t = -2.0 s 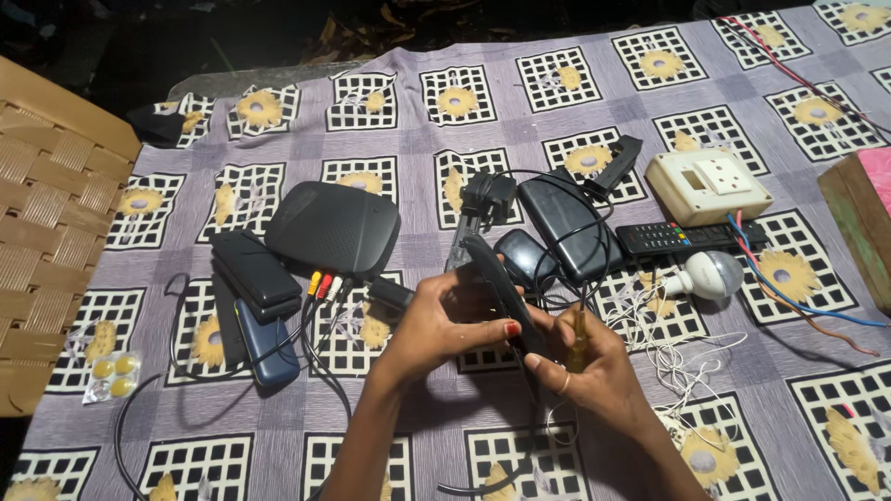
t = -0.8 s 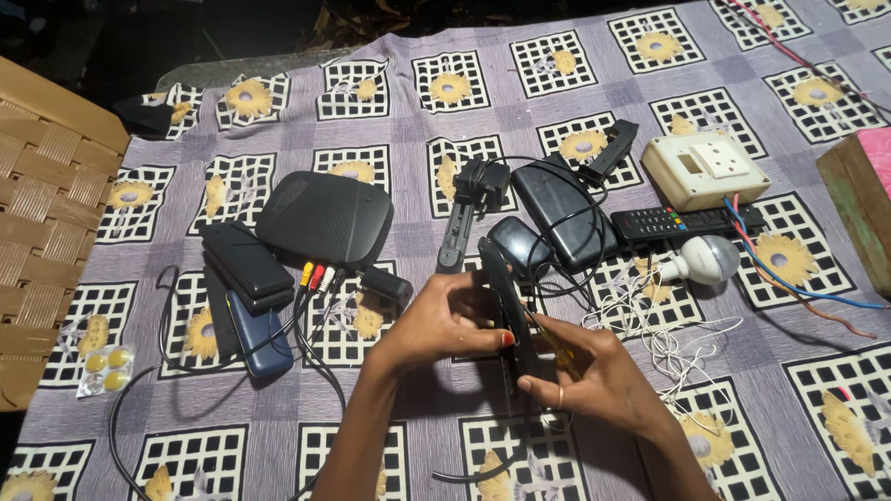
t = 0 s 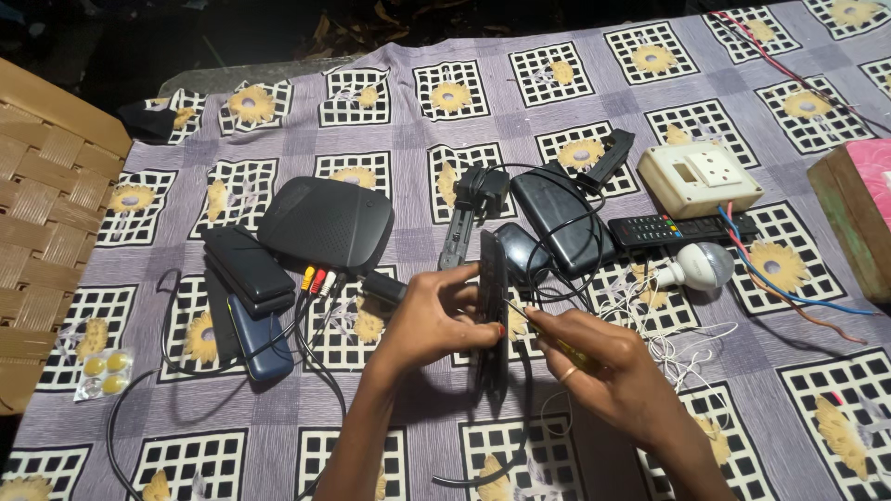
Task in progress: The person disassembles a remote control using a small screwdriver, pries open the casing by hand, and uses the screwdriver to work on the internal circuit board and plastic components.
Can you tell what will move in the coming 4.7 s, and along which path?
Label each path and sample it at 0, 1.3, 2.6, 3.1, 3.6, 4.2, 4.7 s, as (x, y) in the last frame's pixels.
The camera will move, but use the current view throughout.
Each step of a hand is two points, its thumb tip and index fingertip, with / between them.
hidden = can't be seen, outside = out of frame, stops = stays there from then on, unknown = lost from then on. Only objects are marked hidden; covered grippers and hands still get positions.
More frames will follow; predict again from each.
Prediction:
yellow-handled screwdriver: (557, 341) (532, 339) (516, 333) (535, 314) (555, 293) (520, 304) (533, 328)
remote front cover with button holes: (494, 317) (476, 329) (476, 333) (488, 315) (447, 284) (455, 281) (505, 233)
black rubber keypad: hidden hidden hidden hidden hidden (455, 281) (505, 233)
black remote back casing: (484, 323) (476, 350) (471, 349) (479, 340) (456, 352) stops
green and brown circuit board: hidden (463, 388) hidden hidden (457, 346) stops
left hand: (495, 330)/(495, 270) (484, 344)/(476, 305) (492, 346)/(467, 323) (483, 342)/(468, 317) (465, 291)/(456, 271) (462, 262)/(463, 238) (476, 258)/(451, 224)
right hand: (549, 356)/(528, 309) (563, 362)/(522, 312) (524, 357)/(522, 347) (533, 329)/(522, 306) (557, 303)/(554, 294) (529, 308)/(532, 287) (547, 283)/(540, 268)

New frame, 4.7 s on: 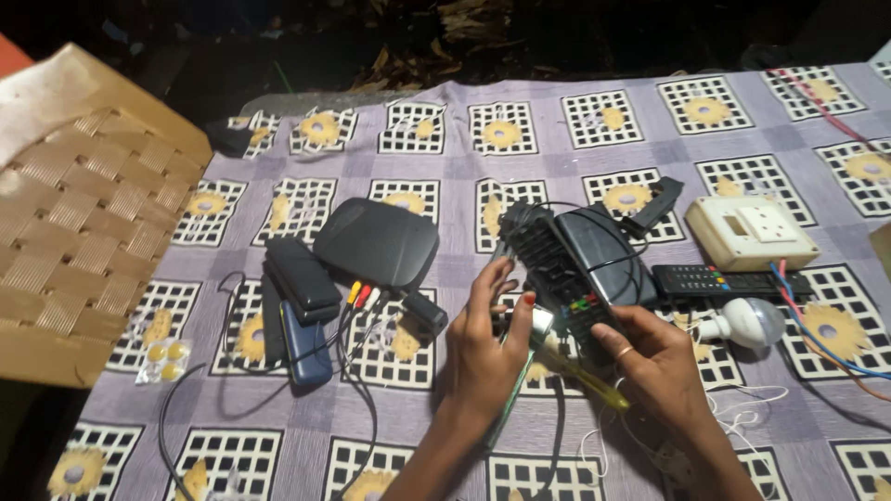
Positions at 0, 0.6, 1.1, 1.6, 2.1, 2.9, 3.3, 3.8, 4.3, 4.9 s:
remote front cover with button holes: (560, 278) (619, 270) (521, 257) (490, 283) (480, 289) (486, 254) (515, 275) (506, 292) (514, 296) (514, 299)
black rubber keypad: (560, 278) (622, 266) (523, 255) (492, 284) (482, 276) (494, 242) (526, 261) (515, 279) (523, 285) (527, 289)
left hand: (534, 303)/(513, 267) (554, 310)/(551, 288) (504, 269)/(504, 258) (506, 269)/(512, 281) (496, 293)/(503, 300) (501, 256)/(503, 276) (529, 266)/(529, 278) (493, 281)/(529, 298) (483, 278)/(539, 299) (478, 275)/(536, 300)
right hand: (601, 333)/(594, 317) (639, 311)/(636, 295) (554, 288)/(544, 272) (513, 344)/(530, 309) (512, 358)/(535, 343) (517, 322)/(539, 308) (537, 344)/(544, 325) (522, 373)/(545, 349) (531, 355)/(543, 295) (545, 376)/(526, 344)

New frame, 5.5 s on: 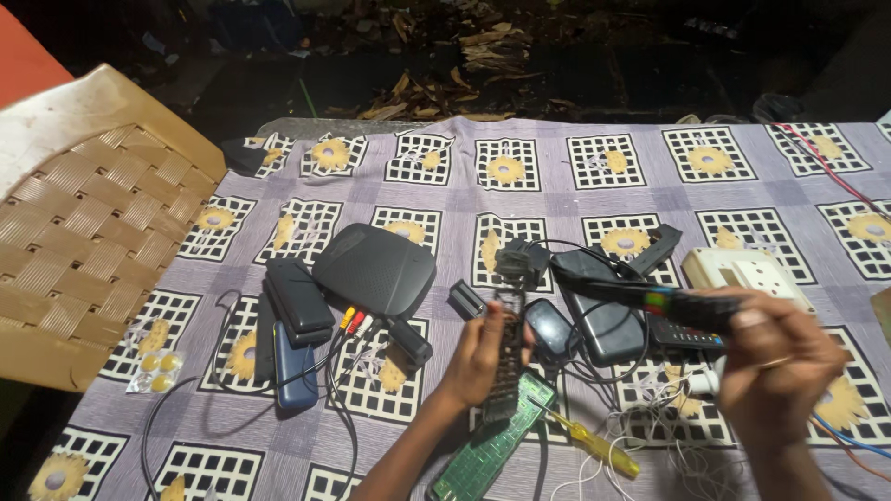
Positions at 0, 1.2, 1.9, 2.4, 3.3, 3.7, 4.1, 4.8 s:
yellow-handled screwdriver: (592, 441) (592, 441) (592, 441) (592, 441) (592, 441) (573, 429) (552, 418) (528, 351)
remote front cover with button holes: (507, 355) (473, 314) (410, 372) (419, 377) stops
black rubber keypad: (647, 298) (851, 307) (710, 431) stops
tangled white wire: (657, 438) (657, 438) (657, 438) (657, 438) (642, 431) (603, 362) (575, 361) (501, 240)
small white switch: hidden outside outside outside (717, 462) (789, 329) (822, 325) (683, 370)
left hand: (494, 311)/(526, 347) (477, 306)/(482, 280) (422, 366)/(417, 329) (443, 344)/(425, 319) (595, 461)/(590, 350) (537, 385)/(540, 392) (466, 381)/(473, 391) (471, 238)/(492, 252)
right hand: (748, 313)/(734, 310) outside/(871, 273) (623, 491)/(604, 415) outside/(727, 497) (748, 457)/(721, 420) (805, 323)/(795, 304) (841, 300)/(827, 298) (708, 375)/(692, 345)

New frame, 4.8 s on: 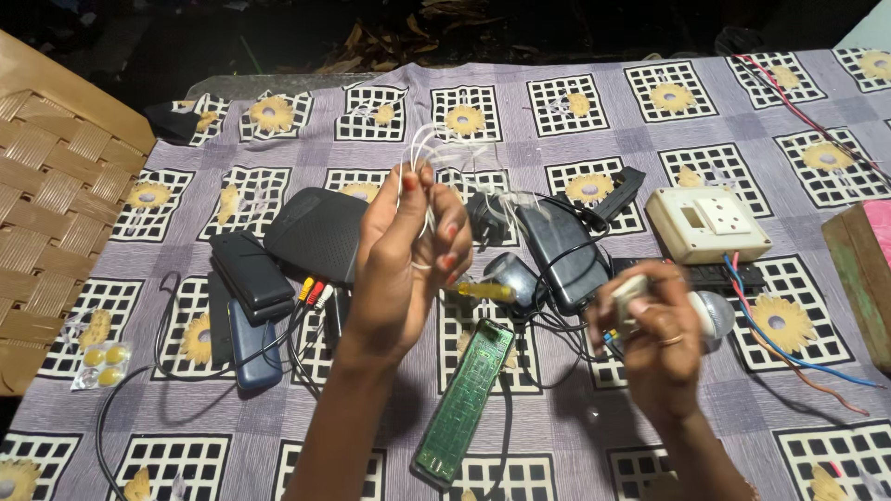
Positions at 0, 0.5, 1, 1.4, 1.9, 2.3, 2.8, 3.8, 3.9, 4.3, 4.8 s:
yellow-handled screwdriver: (476, 291) (492, 329) (495, 329) (505, 327) (494, 321) (494, 319) (511, 326) (499, 335) (499, 335) (492, 338) (514, 319)
black remote back casing: (464, 406) (464, 406) (464, 406) (464, 406) (464, 406) (464, 406) (462, 377) (434, 351) (432, 330) (426, 306) (432, 341)
green and brown circuit board: (464, 401) (464, 401) (464, 401) (464, 401) (464, 401) (464, 401) (476, 363) (435, 345) (432, 325) (427, 303) (432, 338)
tangled white wire: (445, 181) (498, 178) (352, 80) (349, 143) stops
small white switch: (629, 299) (532, 361) (553, 338) (539, 313) (423, 149) (393, 169) stops
left hand: (410, 177)/(435, 192) (484, 142)/(522, 155) (359, 85)/(346, 80) (533, 293)/(524, 269) (415, 152)/(413, 150) (423, 196)/(421, 182) (495, 379)/(481, 322) (478, 323)/(457, 290) (468, 288)/(458, 277) (407, 238)/(431, 243) (424, 259)/(481, 289)
right hand: (653, 303)/(639, 277) (493, 381)/(502, 327) (524, 347)/(525, 325) (540, 339)/(520, 301) (551, 309)/(541, 293) (537, 332)/(530, 315) (535, 363)/(533, 334) (493, 182)/(505, 162) (513, 232)/(515, 220) (486, 369)/(486, 332) (525, 332)/(513, 309)

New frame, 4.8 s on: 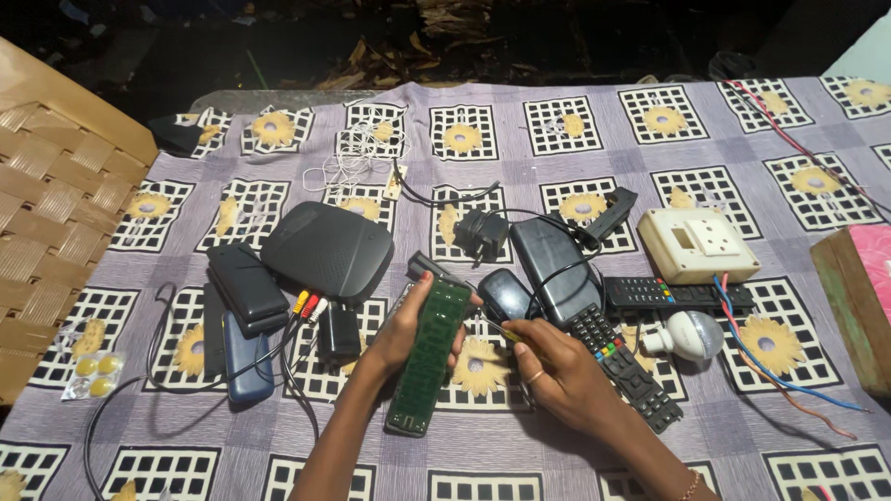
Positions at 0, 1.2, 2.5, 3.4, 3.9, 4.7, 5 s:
yellow-handled screwdriver: (512, 335) (524, 347) (532, 347) (528, 424) (537, 397) (511, 385) (487, 429)
black remote back casing: (429, 356) (453, 372) (458, 361) (443, 376) (442, 377) (442, 388) (432, 374)
green and brown circuit board: (429, 354) (453, 371) (480, 439) (480, 439) (480, 439) (489, 438) (486, 432)
left hand: (423, 272)/(480, 304) (468, 292)/(505, 325) (453, 283)/(463, 312) (447, 294)/(446, 300) (445, 301)/(441, 299) (432, 310)/(425, 307) (420, 297)/(417, 294)
right hand: (523, 349)/(511, 325) (517, 354)/(514, 341) (514, 366)/(513, 378) (542, 450)/(522, 423) (542, 421)/(539, 409) (512, 405)/(512, 378) (463, 461)/(484, 399)

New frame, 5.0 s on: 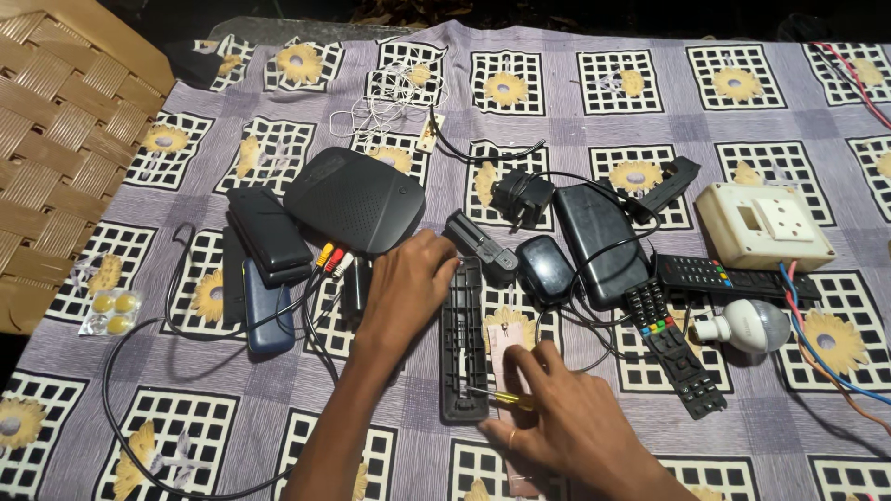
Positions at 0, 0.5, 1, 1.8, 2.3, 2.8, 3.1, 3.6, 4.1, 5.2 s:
yellow-handled screwdriver: (515, 401) (536, 382) (571, 346) (582, 328) (584, 333) (589, 343) (587, 364) (568, 364) (537, 345) (522, 356)
black remote back casing: (464, 341) (466, 368) (478, 365) (459, 377) stops
green and brown circuit board: (514, 404) (533, 370) (544, 391) (558, 380) (543, 362) (554, 374) (540, 366) (524, 375) (513, 357) (502, 354)
left hand: (453, 260)/(448, 256) (466, 276)/(458, 277) (464, 267)/(456, 271) (509, 336)/(511, 321) (505, 318)/(505, 297) (524, 389)/(536, 312) (516, 351)/(512, 320) (475, 347)/(512, 311) (479, 341)/(482, 286) (454, 321)/(485, 291)
right hand: (489, 430)/(513, 369) (531, 398)/(534, 341) (560, 354)/(566, 334) (574, 347)/(568, 313) (584, 352)/(578, 307) (595, 366)/(578, 327) (584, 383)/(556, 337) (568, 388)/(541, 344) (535, 360)/(525, 318) (517, 375)/(502, 335)

